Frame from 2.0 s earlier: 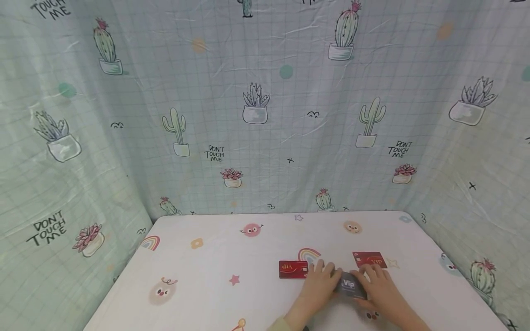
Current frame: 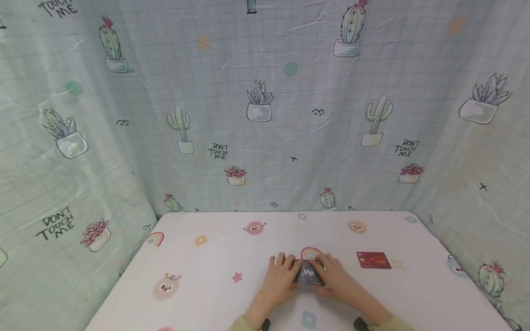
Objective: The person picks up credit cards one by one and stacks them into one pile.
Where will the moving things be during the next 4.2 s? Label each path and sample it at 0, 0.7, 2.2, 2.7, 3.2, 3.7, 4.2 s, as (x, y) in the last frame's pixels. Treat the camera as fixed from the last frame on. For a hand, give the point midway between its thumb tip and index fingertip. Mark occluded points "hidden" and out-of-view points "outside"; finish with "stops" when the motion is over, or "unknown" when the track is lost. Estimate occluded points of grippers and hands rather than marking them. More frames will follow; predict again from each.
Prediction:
black VIP card: (308, 273) (300, 269) stops
left hand: (299, 274) (289, 269) stops
right hand: (310, 276) (302, 271) stops

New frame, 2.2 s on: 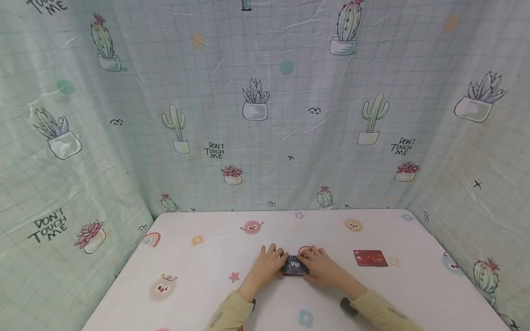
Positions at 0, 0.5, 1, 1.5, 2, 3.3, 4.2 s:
right hand: (299, 268) (299, 269) (299, 269) (299, 270) (299, 270) (301, 269) (317, 271)

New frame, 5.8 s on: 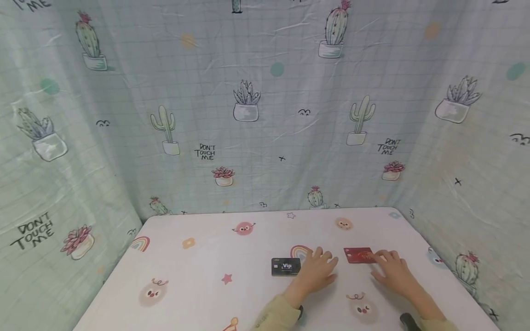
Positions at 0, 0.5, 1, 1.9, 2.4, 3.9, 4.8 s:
red VIP card: (360, 256) (360, 256) (360, 255) (358, 258) (359, 264) (359, 270) (357, 269)
left hand: (336, 268) (346, 265) stops
right hand: (370, 266) (370, 260) (366, 260) (364, 263) (360, 268) stops

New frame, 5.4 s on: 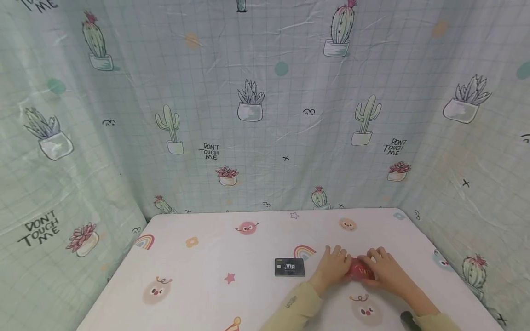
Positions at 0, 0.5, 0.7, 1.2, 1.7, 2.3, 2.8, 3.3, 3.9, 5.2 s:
red VIP card: (359, 269) (356, 268) (353, 268) (345, 269) (335, 271) (319, 270) (309, 269) (302, 268) (294, 269) (291, 266)
left hand: (349, 267) (345, 266) (342, 266) (335, 268) (327, 270) (309, 272) (298, 271) (289, 270) (283, 272) (280, 268)
right hand: (359, 271) (355, 270) (352, 269) (345, 271) (337, 273) (320, 272) (312, 271) (308, 272) (303, 272) (297, 268)

